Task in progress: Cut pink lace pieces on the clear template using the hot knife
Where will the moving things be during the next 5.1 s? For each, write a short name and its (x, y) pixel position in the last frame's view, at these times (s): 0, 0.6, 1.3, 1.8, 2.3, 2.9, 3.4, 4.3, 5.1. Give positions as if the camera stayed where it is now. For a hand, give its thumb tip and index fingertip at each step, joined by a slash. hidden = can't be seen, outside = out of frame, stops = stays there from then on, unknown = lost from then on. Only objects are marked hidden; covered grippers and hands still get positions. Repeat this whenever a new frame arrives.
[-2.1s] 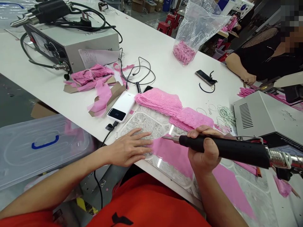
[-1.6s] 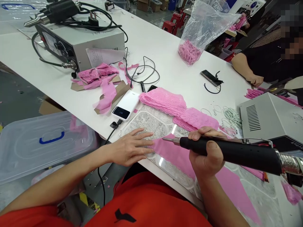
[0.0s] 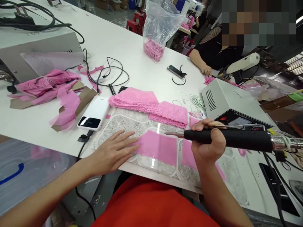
black-handled hot knife: (232, 139) (216, 136) (221, 136) (229, 139) (246, 143) (241, 142) (251, 151) (255, 155) (269, 161)
left hand: (129, 153)/(141, 147) (144, 147)/(151, 139) stops
right hand: (211, 129)/(208, 127) (199, 129)/(197, 127) (201, 129)/(200, 126) (208, 132)/(207, 131) (225, 134)/(223, 133) (220, 134)/(219, 133) (230, 143)/(227, 140) (232, 147)/(227, 143) (245, 151)/(239, 146)

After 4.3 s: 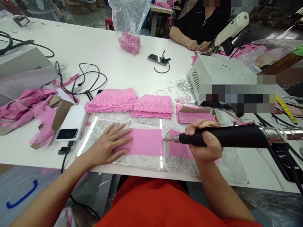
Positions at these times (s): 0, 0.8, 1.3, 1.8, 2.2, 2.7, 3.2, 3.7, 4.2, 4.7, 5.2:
black-handled hot knife: (225, 137) (241, 140) (241, 128) (234, 127) (243, 128) (239, 133) (244, 135) (242, 135) (298, 140) (259, 134) (255, 133)
left hand: (125, 149)/(133, 138) (124, 148)/(134, 137) (171, 163)/(175, 153) (169, 166)/(175, 157) (170, 167)/(175, 158) (170, 171)/(175, 161) (170, 171)/(175, 161) (169, 171)/(176, 161) (173, 152)/(178, 143) (174, 152)/(176, 142) (173, 152)/(176, 143)
right hand: (203, 132)/(199, 129) (217, 134)/(212, 130) (216, 121)/(215, 118) (211, 120)/(210, 119) (216, 123)/(215, 120) (213, 128)/(211, 125) (219, 133)/(214, 129) (214, 134)/(211, 131) (267, 130)/(262, 128) (231, 126)/(231, 124) (230, 125)/(230, 124)

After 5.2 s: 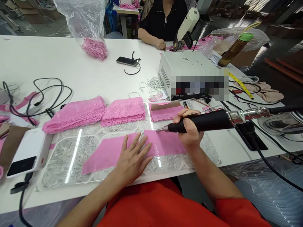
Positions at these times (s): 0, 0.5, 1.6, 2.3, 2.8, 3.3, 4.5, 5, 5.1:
black-handled hot knife: (205, 122) (218, 122) (230, 122) (243, 131) (245, 133) (250, 138) (283, 155) (254, 157) (249, 157)
left hand: (149, 155)/(151, 145) (149, 155)/(151, 144) (148, 154)/(152, 144) (150, 157)/(155, 148) (150, 158)/(156, 147) (151, 158)/(156, 148) (151, 162)/(158, 151) (200, 155)/(196, 155) (195, 147)/(195, 150)
right hand: (185, 119)/(186, 118) (198, 119)/(198, 118) (210, 117)/(210, 118) (224, 124)/(222, 122) (227, 125)/(227, 124) (232, 130)/(231, 129) (260, 144)/(258, 139) unknown

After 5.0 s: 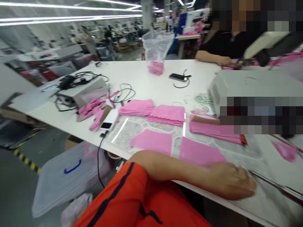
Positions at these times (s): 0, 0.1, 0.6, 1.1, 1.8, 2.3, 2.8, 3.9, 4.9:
black-handled hot knife: outside outside (221, 173) stops
lined pink lace piece: (201, 153) (201, 153) (170, 140) (156, 143) (153, 143) (137, 92) (138, 106) (135, 106) (135, 106)
thin pink lace piece: hidden hidden hidden hidden hidden hidden hidden (151, 126) (146, 135)
left hand: (245, 189)/(238, 187) (240, 177)/(239, 182) (155, 124)/(155, 127) (135, 139)/(134, 140) (129, 139)/(130, 142) (119, 96)/(121, 98) (124, 110)/(125, 111) (137, 130)/(137, 133) (151, 116)/(151, 117)

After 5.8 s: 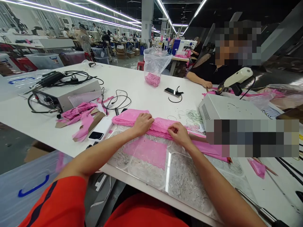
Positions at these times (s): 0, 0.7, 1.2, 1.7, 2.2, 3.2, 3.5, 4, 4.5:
thin pink lace piece: (163, 124) (178, 129) (199, 171) (196, 173) (197, 173) (198, 173) (198, 174) (205, 175) (204, 173)
left hand: (153, 122)/(153, 124) (184, 140)/(176, 135) (176, 171)/(178, 171) (158, 161)/(163, 161) (143, 140)/(145, 140) unknown
right hand: (169, 130)/(168, 130) (187, 127)/(187, 126) (224, 190)/(227, 198) (217, 188)/(215, 188) (207, 183)/(202, 179) (196, 156)/(189, 152) (201, 156)/(194, 152) (168, 168)/(158, 166) (181, 165)/(174, 164)

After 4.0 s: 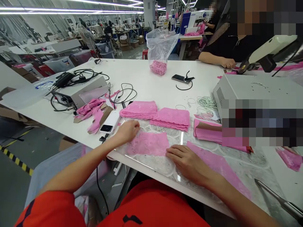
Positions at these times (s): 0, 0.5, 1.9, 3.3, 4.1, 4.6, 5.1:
thin pink lace piece: (149, 144) (154, 145) (159, 149) stops
thin pink lace piece: (215, 164) (214, 162) (206, 164) hidden hidden hidden hidden
plain pink fabric piece: hidden hidden (217, 132) (207, 161) stops
left hand: (139, 130)/(140, 132) (144, 148)/(151, 143) (201, 126)/(201, 131) (191, 141)/(191, 147) (195, 141)/(195, 145) (193, 140)/(193, 145) (197, 140)/(193, 142)
right hand: (175, 157)/(164, 155) (188, 155)/(181, 153) (212, 134)/(209, 134) (215, 176)/(207, 172) (215, 178)/(207, 173) (216, 176)/(208, 173) (217, 176)/(210, 173)

